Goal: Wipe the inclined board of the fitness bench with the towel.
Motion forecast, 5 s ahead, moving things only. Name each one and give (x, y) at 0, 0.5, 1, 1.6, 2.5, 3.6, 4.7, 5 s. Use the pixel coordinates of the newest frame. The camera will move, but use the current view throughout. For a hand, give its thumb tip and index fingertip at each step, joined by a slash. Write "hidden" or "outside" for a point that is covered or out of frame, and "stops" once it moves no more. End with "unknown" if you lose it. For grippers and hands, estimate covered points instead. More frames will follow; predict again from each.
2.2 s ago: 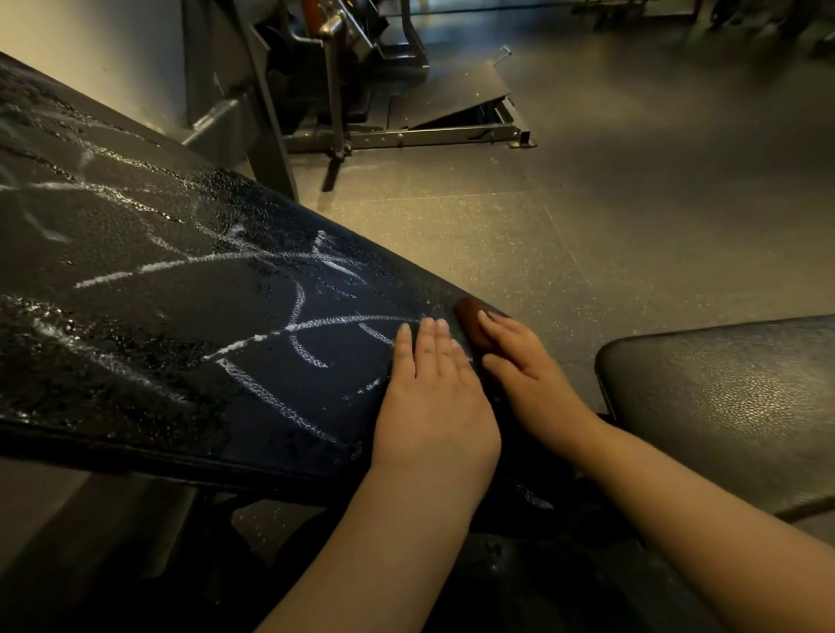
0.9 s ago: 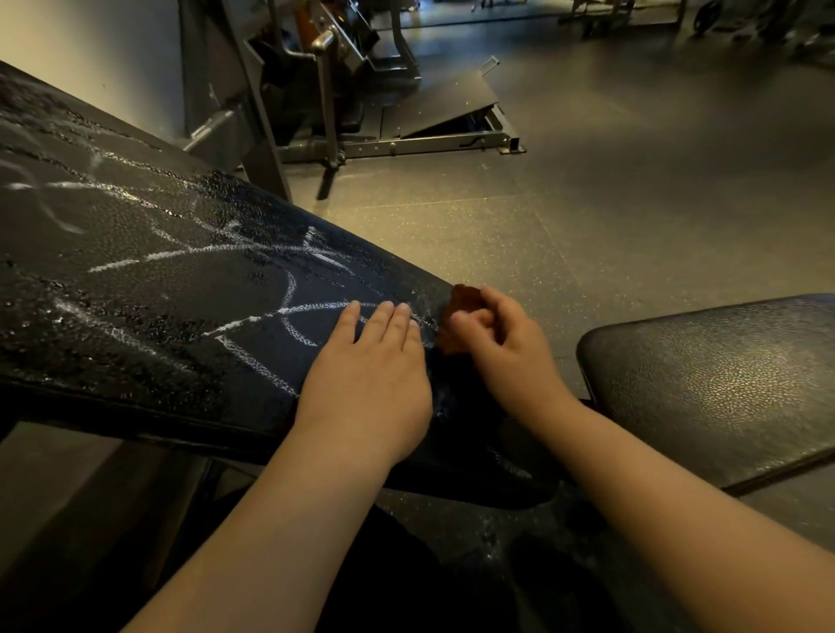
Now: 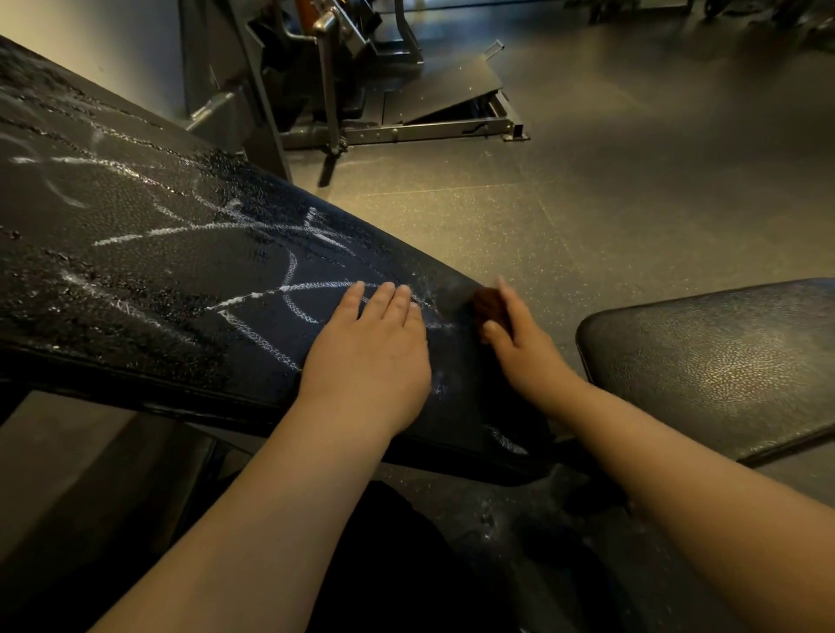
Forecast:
dark red-brown towel: (489, 311) (472, 334) (470, 381) (525, 408) (514, 422) (508, 412) (477, 409) (460, 400)
left hand: (424, 332)/(415, 283) (430, 345)/(416, 291) (427, 343)/(414, 291) (431, 347)/(417, 296) (478, 398)/(471, 343) (483, 395)/(474, 337) (426, 373)/(433, 322) (431, 375)/(430, 320)
right hand: (485, 326)/(493, 272) (475, 357)/(469, 316) (471, 419)/(467, 365) (528, 419)/(534, 378) (516, 455)/(509, 414) (518, 438)/(513, 389) (490, 450)/(480, 401) (469, 434)/(460, 383)

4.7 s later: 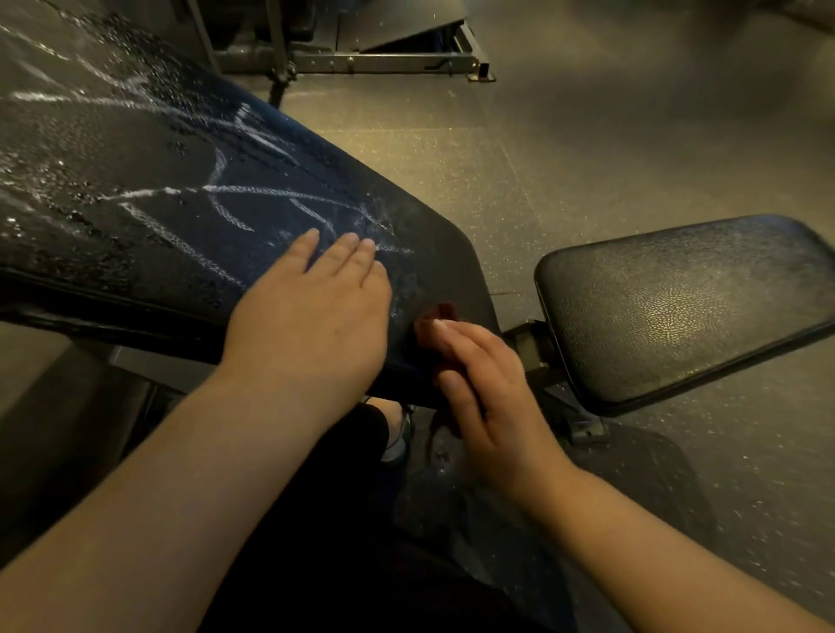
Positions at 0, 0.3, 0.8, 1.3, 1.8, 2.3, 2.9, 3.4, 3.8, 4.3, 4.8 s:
dark red-brown towel: (434, 333) (417, 323) (409, 320) (449, 312) (445, 282) (444, 283) (445, 290) (457, 272) (452, 276) (429, 261) (410, 273)
left hand: (380, 291)/(388, 240) (385, 292)/(385, 237) (381, 295)/(384, 234) (384, 294)/(388, 231) (423, 278)/(420, 220) (431, 284)/(428, 232) (424, 286)/(422, 231) (389, 267)/(386, 208) (391, 271)/(389, 214) (390, 270)/(387, 211) (398, 274)/(397, 214)
right hand: (447, 373)/(438, 325) (425, 357)/(417, 307) (424, 364)/(408, 311) (458, 325)/(442, 282) (445, 285)/(438, 245) (447, 285)/(443, 239) (447, 302)/(436, 252) (457, 273)/(453, 234) (454, 267)/(447, 233) (437, 270)/(427, 226) (420, 282)/(414, 231)

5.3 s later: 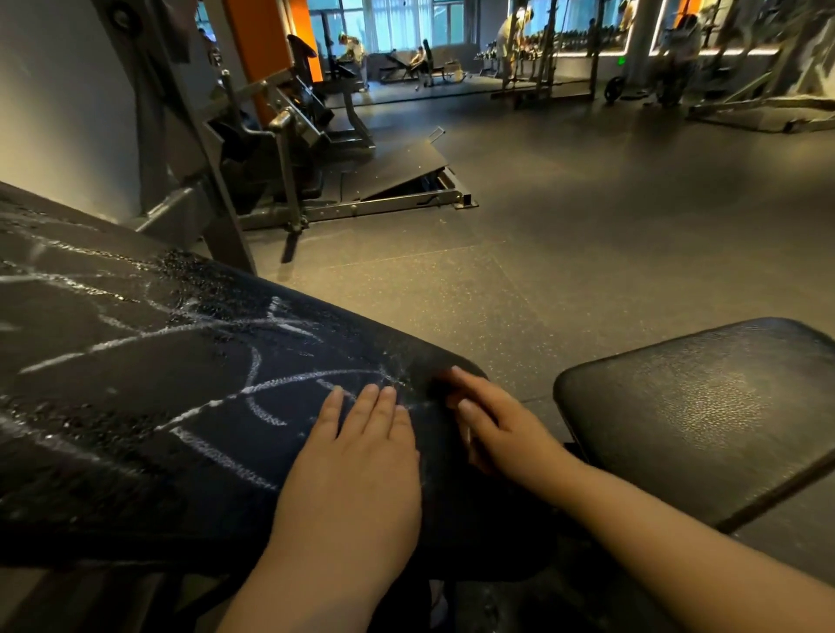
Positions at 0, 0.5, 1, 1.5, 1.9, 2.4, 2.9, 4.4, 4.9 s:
dark red-brown towel: (453, 401) (423, 395) (395, 419) (399, 438) (397, 452) (397, 410) (380, 406) (294, 420) (225, 419)
left hand: (417, 440)/(412, 377) (350, 413)/(365, 351) (347, 420)/(362, 349) (350, 414)/(359, 352) (354, 411)/(351, 354) (355, 422)/(363, 380) (238, 437)/(252, 426) (117, 453)/(139, 420) outside/(2, 410)
right hand: (459, 403)/(446, 367) (427, 391)/(417, 351) (398, 424)/(376, 374) (402, 447)/(369, 398) (404, 462)/(361, 415) (407, 411)/(384, 366) (392, 407)/(364, 363) (306, 417)/(268, 371) (229, 423)/(193, 364)

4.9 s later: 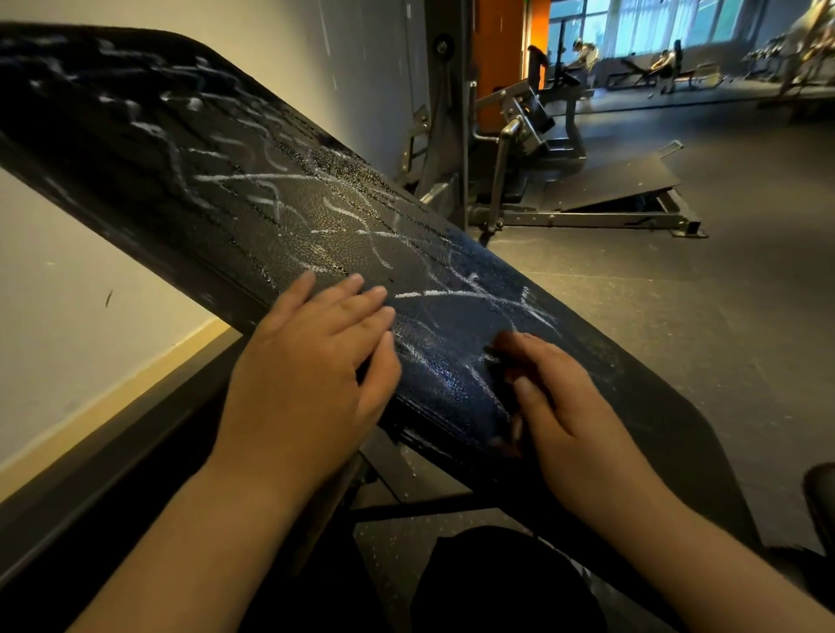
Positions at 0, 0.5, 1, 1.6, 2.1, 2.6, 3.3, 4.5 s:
dark red-brown towel: (509, 372) (460, 340) (472, 328) (342, 244) (378, 259) (397, 267) (487, 330) (473, 288)
left hand: (385, 339)/(391, 318) (386, 327)/(387, 303) (467, 383)/(468, 348) (347, 280)/(349, 268) (378, 300)/(376, 284) (399, 322)/(381, 290) (425, 372)/(428, 345) (386, 351)/(396, 326)
right hand: (512, 376)/(495, 323) (470, 336)/(464, 298) (506, 331)/(494, 284) (516, 334)/(502, 300) (524, 335)/(504, 302) (530, 344)/(507, 311) (489, 345)/(493, 288) (473, 300)/(462, 258)

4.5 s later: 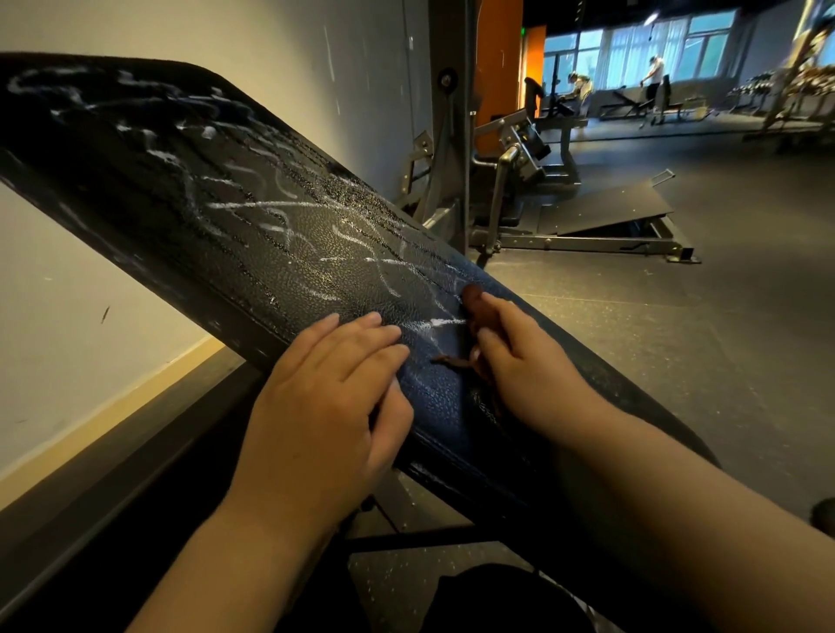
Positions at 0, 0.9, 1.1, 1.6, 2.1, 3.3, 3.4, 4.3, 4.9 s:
dark red-brown towel: (479, 317) (436, 327) (473, 342) (510, 341) (520, 359) (555, 377) (555, 421) (593, 417) (607, 395)
left hand: (394, 382)/(403, 356) (401, 378)/(408, 350) (398, 377)/(408, 348) (475, 373)/(467, 344) (478, 400)/(464, 367) (490, 403)/(471, 368) (511, 412)/(491, 374) (537, 425)/(505, 389) (534, 433)/(505, 394)
right hand: (479, 329)/(468, 286) (441, 354)/(435, 289) (484, 370)/(464, 314) (515, 364)/(504, 313) (523, 390)/(511, 334) (555, 400)/(548, 356) (552, 458)/(534, 399) (614, 449)/(593, 401) (608, 397)/(595, 363)

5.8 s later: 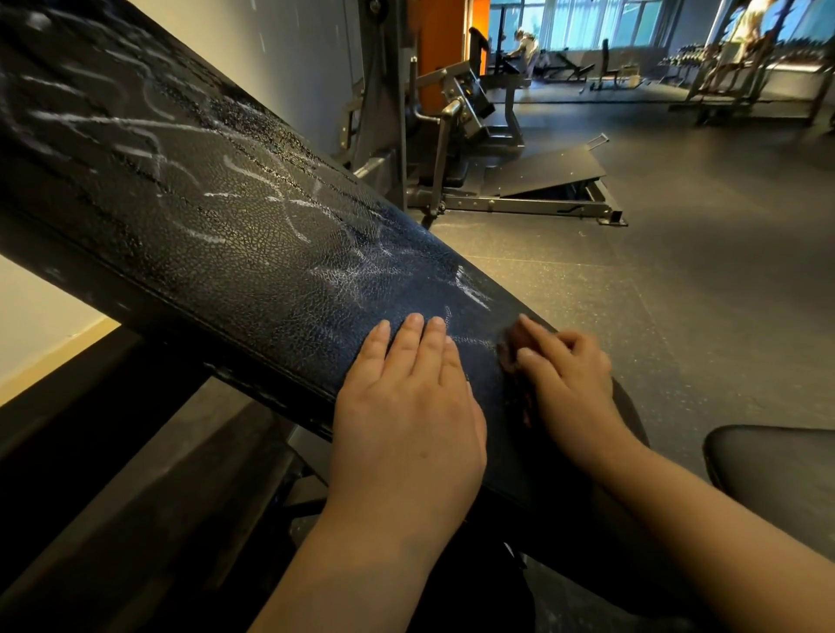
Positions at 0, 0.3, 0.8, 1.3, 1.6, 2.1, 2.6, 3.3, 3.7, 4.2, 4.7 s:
dark red-brown towel: (518, 352) (550, 368) (541, 362) (541, 342) (514, 355) (529, 343) (509, 342) (513, 362) (503, 373) (520, 353) (434, 313)
left hand: (459, 385)/(432, 346) (459, 383)/(432, 346) (459, 387)/(432, 346) (457, 386)/(433, 348) (458, 385)/(431, 346) (457, 384)/(432, 344) (457, 384)/(432, 344) (433, 387)/(429, 374) (400, 393)/(400, 375) (385, 410)/(394, 392) (376, 325)/(374, 321)
right hand: (521, 347)/(517, 312) (560, 345)/(558, 335) (546, 371)/(533, 338) (542, 336)/(547, 300) (530, 367)/(511, 329) (539, 346)/(529, 317) (519, 354)/(511, 318) (525, 380)/(513, 348) (520, 397)/(503, 357) (529, 363)/(524, 329) (452, 334)/(435, 294)

